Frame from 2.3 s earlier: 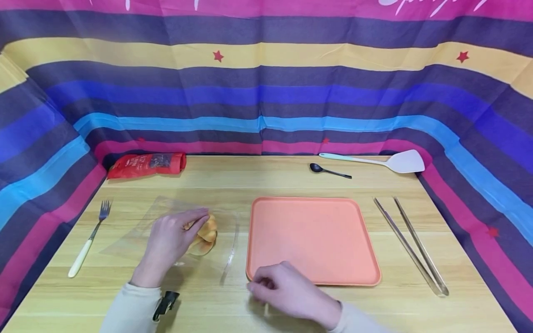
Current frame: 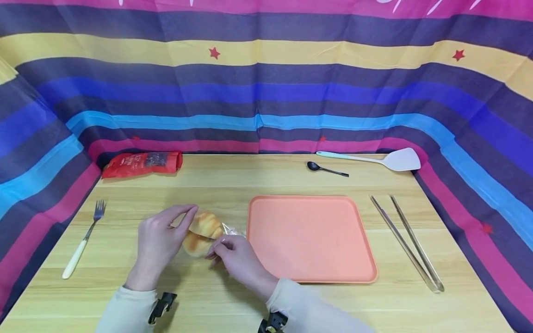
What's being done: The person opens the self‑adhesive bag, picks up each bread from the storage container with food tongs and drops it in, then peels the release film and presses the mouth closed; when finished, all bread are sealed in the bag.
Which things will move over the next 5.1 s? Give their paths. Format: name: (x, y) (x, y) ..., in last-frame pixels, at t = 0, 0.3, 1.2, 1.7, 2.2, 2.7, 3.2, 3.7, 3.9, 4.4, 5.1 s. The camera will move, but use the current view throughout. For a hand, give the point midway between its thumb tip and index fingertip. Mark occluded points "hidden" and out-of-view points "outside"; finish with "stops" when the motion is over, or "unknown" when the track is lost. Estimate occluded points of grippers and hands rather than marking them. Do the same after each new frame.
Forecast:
clear plastic bag with bread: (196, 239) (198, 239) (241, 236) (258, 239) (258, 239) (262, 235) (264, 223) (273, 212) (275, 212) (279, 215) (286, 218)
left hand: (191, 211) (188, 208) (210, 208) (216, 210) (229, 214) (227, 214) (221, 203) (222, 196) (226, 194) (225, 195) (236, 194)
right hand: (206, 252) (215, 243) (255, 206) (265, 204) (268, 209) (283, 207) (302, 200) (311, 193) (315, 193) (326, 189) (339, 192)

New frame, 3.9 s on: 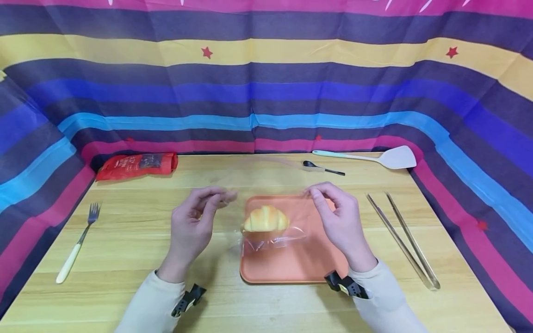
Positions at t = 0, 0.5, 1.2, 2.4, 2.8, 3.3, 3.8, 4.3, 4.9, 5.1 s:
clear plastic bag with bread: (269, 213) (273, 216) (279, 219) (283, 219) (282, 218) (272, 227) (272, 227) (270, 227) (273, 217) (276, 215)
left hand: (219, 196) (218, 197) (229, 195) (239, 189) (244, 188) (245, 192) (246, 195) (248, 195) (248, 191) (244, 189)
right hand: (309, 193) (320, 189) (333, 192) (337, 186) (319, 195) (240, 190) (242, 191) (251, 190) (270, 169) (284, 160)

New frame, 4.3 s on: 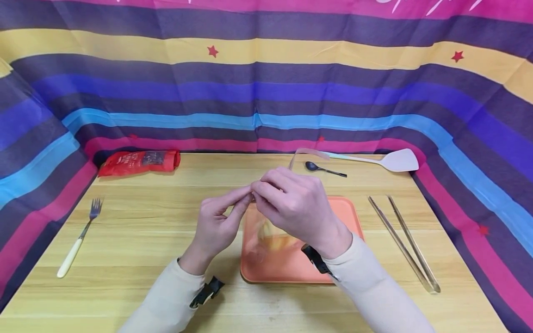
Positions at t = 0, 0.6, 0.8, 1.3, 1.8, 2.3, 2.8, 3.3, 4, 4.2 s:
clear plastic bag with bread: (274, 227) (277, 217) (280, 215) (282, 215) (282, 215) (281, 215) (280, 215) (280, 215) (274, 210) (274, 210)
thin release film strip: hidden (295, 150) (297, 150) (312, 151) (343, 147) (358, 147) (371, 150) (399, 148) (408, 179) hidden
left hand: (252, 194) (252, 191) (248, 189) (242, 190) (239, 189) stops
right hand: (255, 189) (276, 169) (290, 160) (332, 141) (377, 129) (410, 125) (433, 129) (456, 135) (414, 174) (405, 185)

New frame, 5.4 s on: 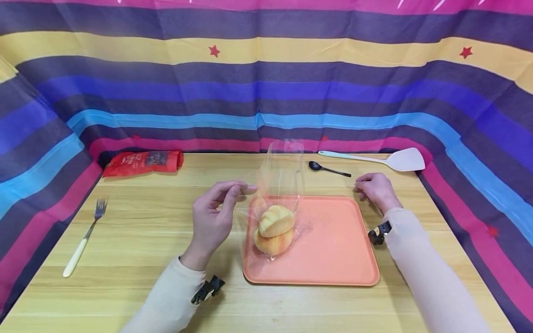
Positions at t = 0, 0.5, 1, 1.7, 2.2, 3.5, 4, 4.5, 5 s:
clear plastic bag with bread: (276, 210) (277, 211) (278, 211) (276, 215) (279, 219) (285, 227) stops
left hand: (240, 188) (240, 189) (241, 190) (231, 187) (230, 187) (232, 194) (229, 198) (229, 206) (236, 206)
right hand: (358, 183) (353, 167) (312, 168) (309, 177) (322, 183) (338, 192) (339, 196) (341, 200) (343, 199)

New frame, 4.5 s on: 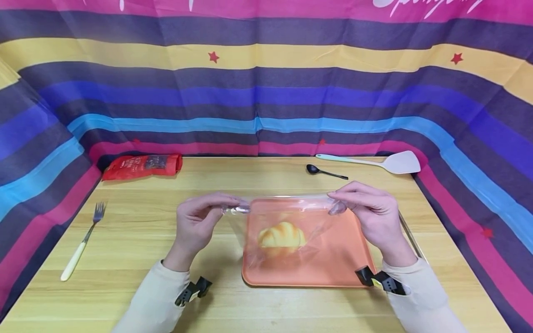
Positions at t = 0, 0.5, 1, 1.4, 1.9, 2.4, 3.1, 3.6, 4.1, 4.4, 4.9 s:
left hand: (228, 206) (235, 206) (234, 201) (235, 204) (241, 206) (239, 208) (236, 209) (233, 206) (231, 203) (231, 202) (232, 198)
right hand: (337, 200) (340, 199) (337, 201) (337, 203) (314, 202) (255, 207) (269, 203) (304, 209) (319, 208) (323, 205) (330, 205)

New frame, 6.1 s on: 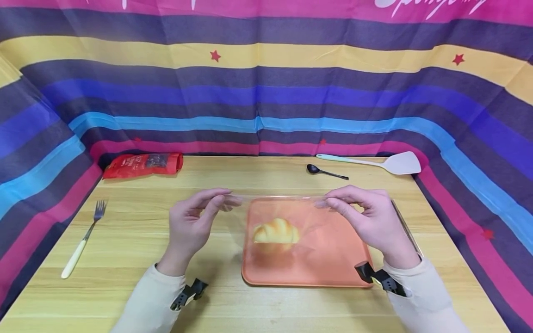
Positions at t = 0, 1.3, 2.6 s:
clear plastic bag with bread: (278, 228) (196, 242) (205, 230)
left hand: (224, 196) (142, 189) (180, 185)
right hand: (328, 205) (222, 197) (241, 185)

